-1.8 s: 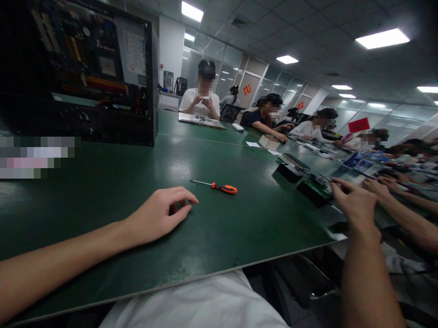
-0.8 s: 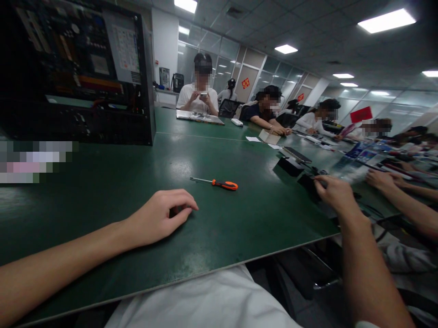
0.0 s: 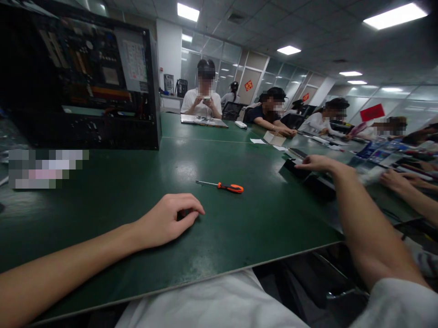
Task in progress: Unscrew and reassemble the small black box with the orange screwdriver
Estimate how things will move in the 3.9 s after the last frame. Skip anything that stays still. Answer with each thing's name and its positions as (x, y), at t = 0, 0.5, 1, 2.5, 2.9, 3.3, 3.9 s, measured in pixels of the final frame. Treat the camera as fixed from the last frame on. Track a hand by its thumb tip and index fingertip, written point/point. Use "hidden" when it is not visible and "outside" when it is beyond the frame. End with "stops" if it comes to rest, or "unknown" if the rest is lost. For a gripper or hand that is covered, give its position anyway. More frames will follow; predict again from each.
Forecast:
orange and black screwdriver: (227, 187) (227, 187) (227, 187) (220, 163) (216, 160) (222, 160) (215, 164)
small black box with green circuit board: (296, 169) (249, 163) (204, 202) (195, 213) stops
flat black box lid: (298, 163) (249, 156) (205, 196) (196, 206) stops
left hand: (197, 214)/(203, 219) (194, 200)/(197, 183) (195, 203)/(198, 191) (196, 215)/(199, 202) (197, 214)/(201, 200) (197, 215)/(204, 200) (199, 215)/(207, 194)
right hand: (296, 166)/(302, 167) (250, 167)/(255, 162) (217, 189)/(215, 184) (222, 166)/(217, 167) (214, 165)/(208, 161) (219, 163)/(212, 158) (213, 166)/(207, 161)

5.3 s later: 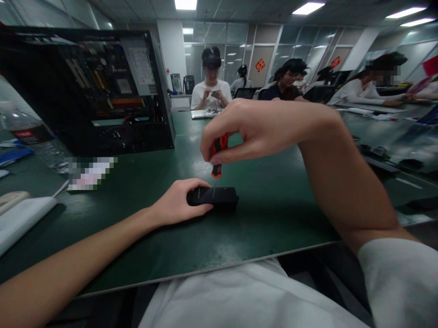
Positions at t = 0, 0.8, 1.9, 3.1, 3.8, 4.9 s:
orange and black screwdriver: (217, 162) (217, 155) (220, 160) (217, 166) (248, 175) (254, 176)
left hand: (212, 206)/(211, 193) (211, 207)/(214, 189) (213, 192)/(216, 198) (214, 195)/(213, 198) (221, 209)/(220, 196) (217, 208)/(219, 195)
right hand: (214, 164)/(208, 168) (209, 152)/(206, 149) (214, 165)/(208, 151) (213, 169)/(206, 173) (255, 181)/(249, 183) (245, 187)/(256, 178)

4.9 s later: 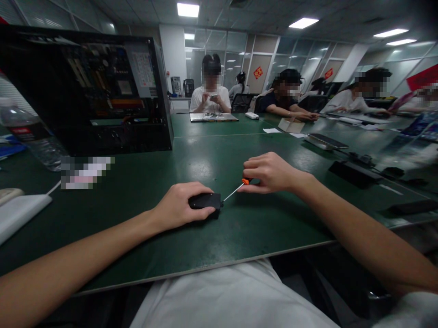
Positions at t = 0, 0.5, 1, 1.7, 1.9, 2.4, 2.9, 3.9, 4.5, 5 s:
orange and black screwdriver: (248, 179) (243, 185) (238, 192) (231, 189) (232, 187) (225, 186) (226, 188) (223, 187) (222, 192) (222, 192)
small black box with green circuit board: (206, 207) (206, 206) (208, 205) (211, 206) (211, 206) (212, 205) (212, 207) (210, 204) (227, 162) (310, 152)
flat black box lid: (206, 200) (206, 200) (208, 199) (211, 199) (210, 199) (212, 197) (211, 199) (191, 179) (201, 192) (204, 193)
left hand: (212, 210)/(214, 198) (215, 213)/(215, 197) (215, 211)/(214, 196) (220, 211)/(220, 196) (214, 211)/(218, 190) (210, 209)/(210, 194) (210, 210)/(211, 193) (190, 175)/(189, 179) (199, 187)/(201, 189) (198, 192)/(204, 189)
right hand: (239, 190)/(251, 181) (233, 197)/(242, 188) (230, 204)/(242, 199) (228, 198)/(229, 192) (229, 198)/(230, 192) (229, 191)/(220, 187) (228, 192)/(220, 189) (224, 188)/(219, 183) (232, 168)/(227, 151) (307, 148)/(314, 143)

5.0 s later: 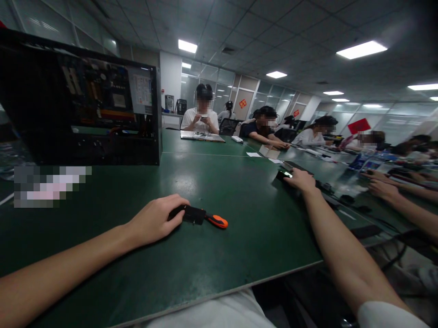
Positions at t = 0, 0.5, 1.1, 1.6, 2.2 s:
flat black box lid: (190, 214) (201, 209) (240, 165) (290, 173) (290, 175)
left hand: (185, 212)/(191, 209) (189, 211)/(190, 211) (188, 212)/(196, 199) (190, 218)/(199, 213) (190, 219)/(200, 218)
right hand: (284, 174)/(290, 170) (220, 183)/(210, 181) (240, 172)/(234, 166) (290, 173)/(292, 172) (287, 176)/(290, 173)

